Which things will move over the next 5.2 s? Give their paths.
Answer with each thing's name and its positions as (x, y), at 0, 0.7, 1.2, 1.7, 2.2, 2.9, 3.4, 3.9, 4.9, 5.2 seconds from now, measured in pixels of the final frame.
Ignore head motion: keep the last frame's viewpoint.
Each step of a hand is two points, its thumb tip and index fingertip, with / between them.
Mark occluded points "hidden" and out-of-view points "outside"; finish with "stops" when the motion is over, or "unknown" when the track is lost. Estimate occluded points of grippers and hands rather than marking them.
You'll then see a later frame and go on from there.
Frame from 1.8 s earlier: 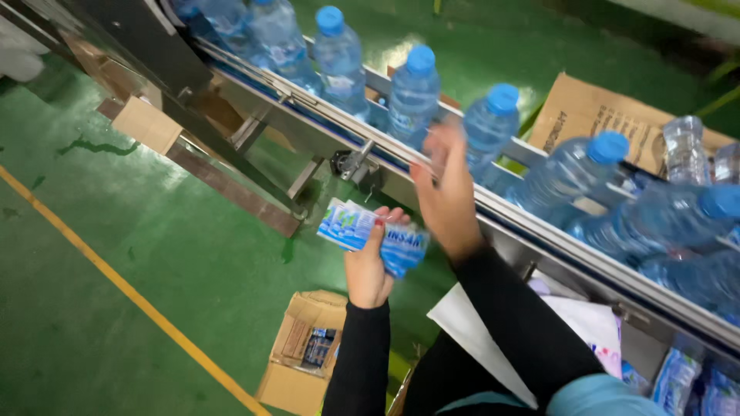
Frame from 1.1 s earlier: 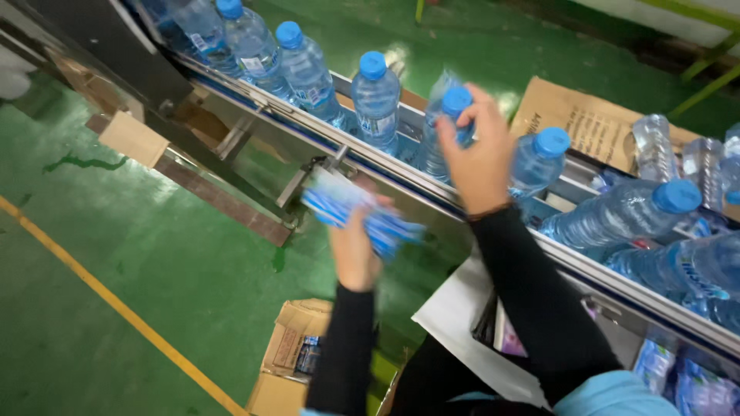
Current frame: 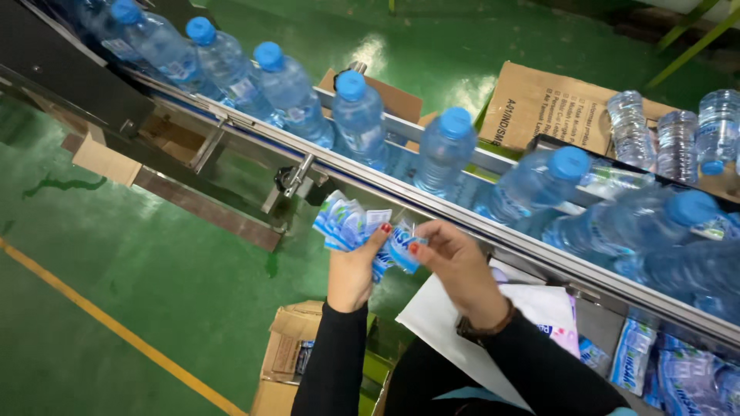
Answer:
stack of blue bottle labels: (353, 229) (332, 255) (308, 262) (380, 235) (358, 245) (490, 275) (488, 272) (555, 303) (645, 337) (652, 340)
blue label sleeve: (404, 246) (355, 146) (289, 121) (289, 121) (289, 121) hidden hidden hidden hidden hidden
blue label sleeve: hidden hidden hidden (429, 235) (440, 162) (479, 172) (479, 172) (479, 172) hidden hidden
blue label sleeve: hidden hidden hidden hidden hidden hidden (658, 338) outside outside outside
left hand: (389, 235)/(380, 226) (344, 247)/(351, 234) (320, 254)/(322, 240) (399, 224)/(400, 212) (372, 235)/(376, 218) (513, 277)/(515, 261) (528, 283)/(518, 268) (578, 302)/(573, 288) (668, 345)/(675, 333) (674, 335)/(667, 321)
right hand: (407, 253)/(410, 241) (341, 134)/(392, 91) (290, 134)/(345, 65) (453, 229)/(445, 230) (414, 168)/(473, 132) (661, 221)/(663, 226) (589, 319)/(586, 307) (667, 253)/outside outside outside

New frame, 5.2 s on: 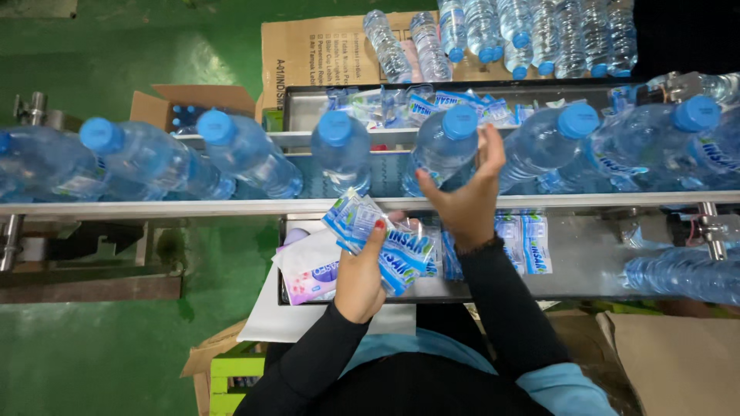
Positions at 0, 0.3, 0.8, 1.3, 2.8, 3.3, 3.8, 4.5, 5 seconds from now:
stack of blue bottle labels: (379, 240) (372, 235) (380, 240) (444, 230) (521, 231) (501, 214) (515, 225) (478, 217) (424, 228)
blue label sleeve: (444, 150) (322, 167) (322, 167) (322, 167) hidden hidden hidden hidden hidden
blue label sleeve: hidden (416, 248) (434, 150) (444, 164) hidden hidden hidden hidden hidden
blue label sleeve: hidden hidden hidden hidden (706, 105) (549, 154) stops
blue label sleeve: hidden hidden hidden hidden hidden (543, 236) (627, 140) (499, 161) (499, 161)
blue label sleeve: hidden hidden hidden hidden hidden hidden hidden (637, 206) (541, 137)
left hand: (387, 229)/(392, 218) (414, 235)/(396, 225) (403, 231)/(403, 220) (473, 240)/(467, 234) (537, 232)/(550, 225) (564, 221)/(530, 201) (552, 222)/(523, 208) (525, 233)/(515, 240) (469, 239)/(411, 191)
right hand: (421, 176)/(493, 134) (425, 254)/(428, 243) (405, 174)/(465, 135) (585, 233)/(576, 231) (704, 144)/(688, 145) (560, 242)/(558, 238) (586, 149)/(666, 143) (680, 226)/(656, 227) (535, 155)/(599, 136)

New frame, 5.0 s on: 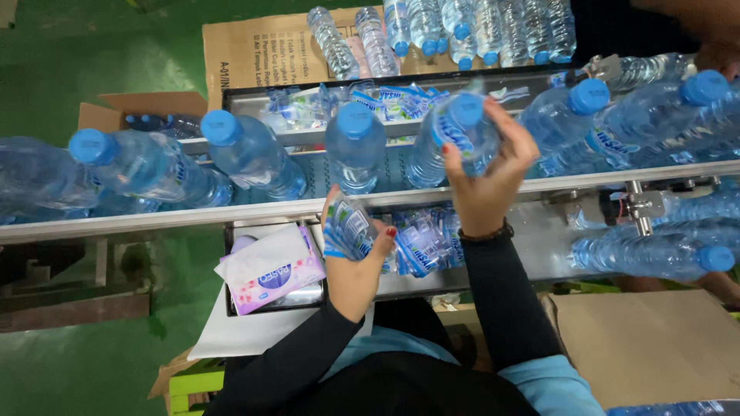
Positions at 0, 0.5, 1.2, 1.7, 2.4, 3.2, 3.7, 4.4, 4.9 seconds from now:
stack of blue bottle labels: (353, 229) (323, 251) (266, 275) (338, 249) (349, 256) (287, 268) (235, 285) (185, 302) (42, 249)
blue label sleeve: (454, 129) (290, 172) (290, 172) hidden hidden hidden hidden hidden hidden
blue label sleeve: hidden (382, 140) (191, 178) hidden hidden hidden hidden hidden hidden
blue label sleeve: hidden hidden hidden (377, 245) (457, 103) hidden hidden hidden hidden
blue label sleeve: hidden hidden hidden hidden hidden (326, 234) (225, 93) (61, 113) outside
left hand: (396, 237)/(338, 192) (357, 252)/(351, 234) (279, 263)/(285, 249) (366, 255)/(364, 239) (364, 244)/(363, 237) (292, 265)/(305, 251) (240, 278)/(253, 258) (189, 298)/(200, 282) (45, 244)/(43, 227)
right hand: (451, 148)/(508, 125) (368, 169)/(426, 115) (284, 207)/(345, 138) (406, 274)/(422, 231) (464, 125)/(494, 109) (353, 213)/(364, 200) (251, 114)/(246, 113) (90, 106)/(78, 91) outside

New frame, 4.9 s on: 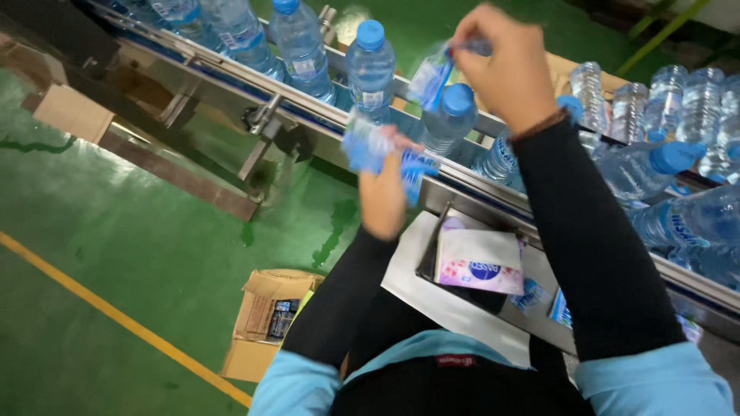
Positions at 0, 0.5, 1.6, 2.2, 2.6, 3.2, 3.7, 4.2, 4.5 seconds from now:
stack of blue bottle labels: (387, 153) (367, 75) (275, 188) (309, 190) (301, 198) (378, 204) (377, 215) (444, 228) (489, 236)
blue label sleeve: (431, 76) (396, 93) hidden hidden hidden hidden hidden hidden hidden
blue label sleeve: hidden hidden (293, 169) (334, 32) (309, 58) (309, 58) (309, 58) hidden hidden
blue label sleeve: hidden hidden hidden hidden hidden (535, 136) (444, 101) (525, 119) (525, 119)
blue label sleeve: hidden hidden hidden hidden hidden hidden hidden (601, 229) (667, 160)
left hand: (395, 151)/(399, 138) (387, 88)/(363, 75) (302, 180)/(293, 176) (318, 194)/(333, 174) (312, 191)/(311, 177) (386, 199)/(394, 191) (388, 206)/(397, 198) (466, 229)/(468, 215) (512, 228)/(514, 218)
right hand: (456, 57)/(460, 54) (384, 134)/(403, 155) (294, 172)/(310, 165) (363, 63)/(374, 57) (320, 124)/(365, 78) (601, 150)/(571, 171) (415, 132)/(475, 83) (587, 266)/(588, 250) (589, 173)/(637, 177)

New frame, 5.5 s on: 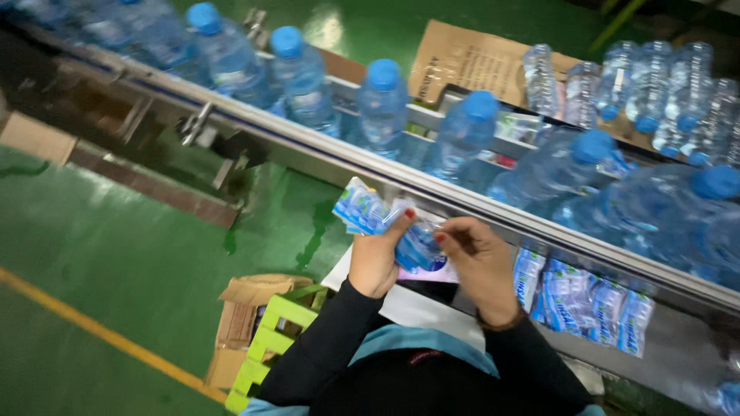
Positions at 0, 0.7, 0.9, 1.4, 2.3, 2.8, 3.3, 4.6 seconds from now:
stack of blue bottle labels: (372, 220) (385, 228) (377, 227) (418, 238) (433, 245) (442, 231) (492, 267) (509, 281)
blue label sleeve: (419, 243) (464, 121) (444, 138) (453, 155) hidden hidden hidden hidden
blue label sleeve: hidden hidden hidden (465, 255) (607, 199) hidden hidden hidden
left hand: (414, 215)/(405, 205) (405, 223)/(406, 220) (396, 221)/(398, 217) (452, 240)/(444, 231) (450, 257)/(448, 247) (457, 232)/(442, 210) (504, 272)/(510, 263) (526, 296)/(537, 281)
right hand: (436, 241)/(440, 236) (457, 139)/(506, 101) (428, 153)/(487, 108) (473, 261)/(478, 259) (567, 201)/(657, 195) outside outside outside

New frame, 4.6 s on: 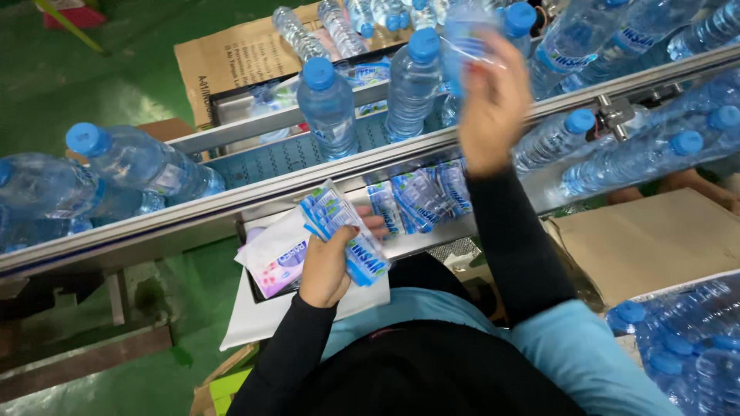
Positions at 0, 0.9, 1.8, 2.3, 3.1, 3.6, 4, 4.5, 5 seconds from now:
stack of blue bottle labels: (345, 231) (395, 221) (376, 239) (349, 236) (335, 252) (382, 226) (410, 231) (402, 223) (414, 206)
clear water bottle with blue cap: (549, 141) (549, 141) (559, 66) hidden hidden hidden hidden hidden hidden
clear water bottle with blue cap: hidden hidden hidden hidden (575, 159) (549, 143) stops
left hand: (363, 234)/(367, 214) (419, 218)/(415, 215) (394, 236)/(398, 228) (361, 235)/(363, 225) (349, 246)/(356, 233) (417, 223)/(403, 209) (417, 224)/(423, 227) (409, 215)/(416, 217) (441, 205)/(435, 205)
right hand: (470, 78)/(462, 76) (628, 167)/(610, 174) (526, 78)/(621, 68) (625, 259)/(630, 226) (593, 150)/(614, 134) (425, 251)/(425, 234) (567, 144)/(561, 137) (448, 100)/(518, 51) (558, 179)/(557, 182)

